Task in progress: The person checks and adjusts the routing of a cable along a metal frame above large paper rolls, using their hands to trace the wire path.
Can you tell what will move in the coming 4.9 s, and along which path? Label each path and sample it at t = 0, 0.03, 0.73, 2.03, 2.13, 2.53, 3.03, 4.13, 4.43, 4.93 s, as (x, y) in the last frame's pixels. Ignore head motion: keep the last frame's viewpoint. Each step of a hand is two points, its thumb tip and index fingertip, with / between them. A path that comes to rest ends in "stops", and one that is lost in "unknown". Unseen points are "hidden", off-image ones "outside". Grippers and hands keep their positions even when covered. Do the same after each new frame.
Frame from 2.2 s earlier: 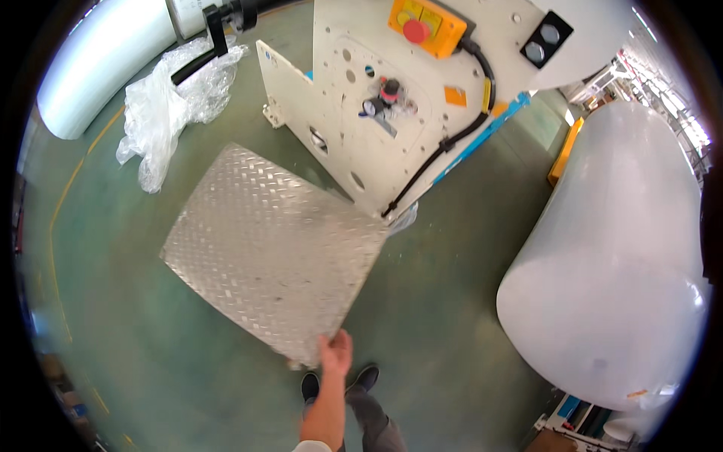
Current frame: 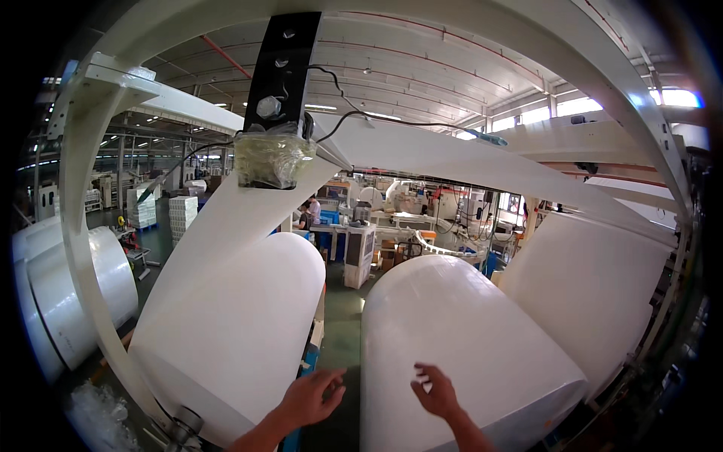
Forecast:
gray cable with teal taped end: (409, 123) (409, 123) (396, 123) (396, 129) stops
left hand: (341, 393)/(341, 376) (343, 380)/(344, 361) (350, 247)/(355, 233) (370, 186)/(364, 151) (372, 192)/(366, 157) (368, 194)/(362, 160) (360, 197)/(356, 165) (357, 200)/(354, 169) (367, 188)/(364, 153) (385, 159)/(378, 126)
right hand: (410, 386)/(415, 369) (411, 366)/(417, 344) (342, 99)/(348, 96) (383, 164)/(403, 118) (385, 163)/(404, 118) (385, 167)/(402, 120) (388, 164)/(404, 118) (390, 165)/(404, 119) (391, 169)/(402, 123) (399, 168)/(412, 121)

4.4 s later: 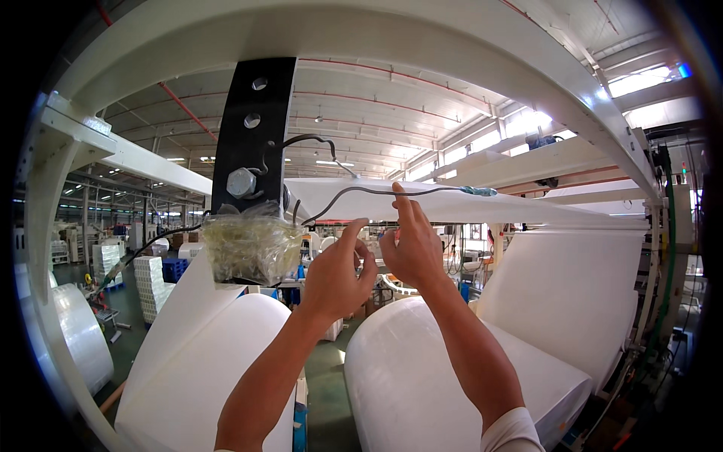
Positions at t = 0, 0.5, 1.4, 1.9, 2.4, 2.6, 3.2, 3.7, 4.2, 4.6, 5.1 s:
left hand: (371, 260)/(364, 222) (385, 226)/(373, 189) (384, 226)/(372, 190) (384, 225)/(372, 190) (382, 225)/(370, 191) (382, 227)/(370, 191) (392, 179)/(396, 199) (392, 180)/(391, 200) stops
right hand: (392, 235)/(400, 184) (399, 233)/(411, 182) (381, 231)/(401, 179) (380, 230)/(403, 178) (385, 229)/(407, 176) (395, 236)/(409, 187) (412, 209)/(414, 182) (408, 215)/(408, 183) (408, 219)/(412, 181) (406, 228)/(416, 184) (405, 230)/(419, 179)

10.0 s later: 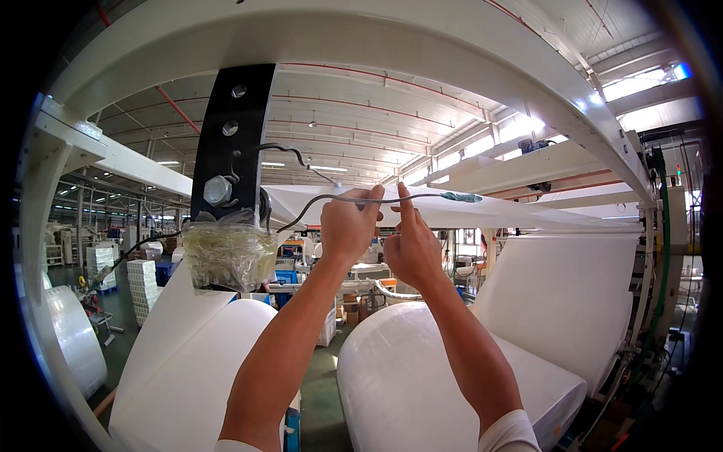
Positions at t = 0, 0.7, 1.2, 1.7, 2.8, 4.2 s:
left hand: (383, 187)/(378, 201) (380, 180)/(379, 206) (380, 179)/(379, 204) (380, 180)/(379, 205) (388, 189)/(382, 205) (375, 223)/(359, 200)

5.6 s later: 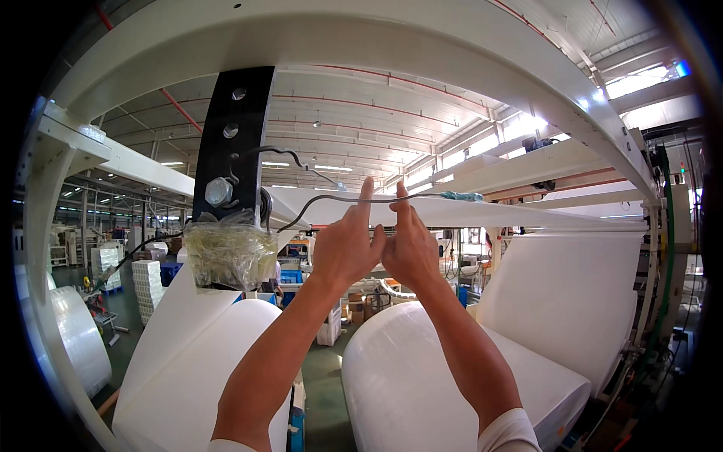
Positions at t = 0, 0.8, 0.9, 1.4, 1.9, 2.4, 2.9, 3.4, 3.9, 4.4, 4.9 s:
left hand: (379, 231)/(362, 179) (375, 230)/(368, 177) (376, 228)/(369, 175) (377, 225)/(371, 170) (378, 224)/(370, 168) (373, 227)/(366, 169) (369, 244)/(376, 186) (370, 230)/(375, 172) stops
right hand: (385, 233)/(406, 182) (391, 238)/(409, 188) (392, 241)/(408, 190) (397, 255)/(404, 201) (398, 257)/(402, 203) (397, 244)/(407, 195) (402, 238)/(420, 188) (396, 253)/(403, 201) stops

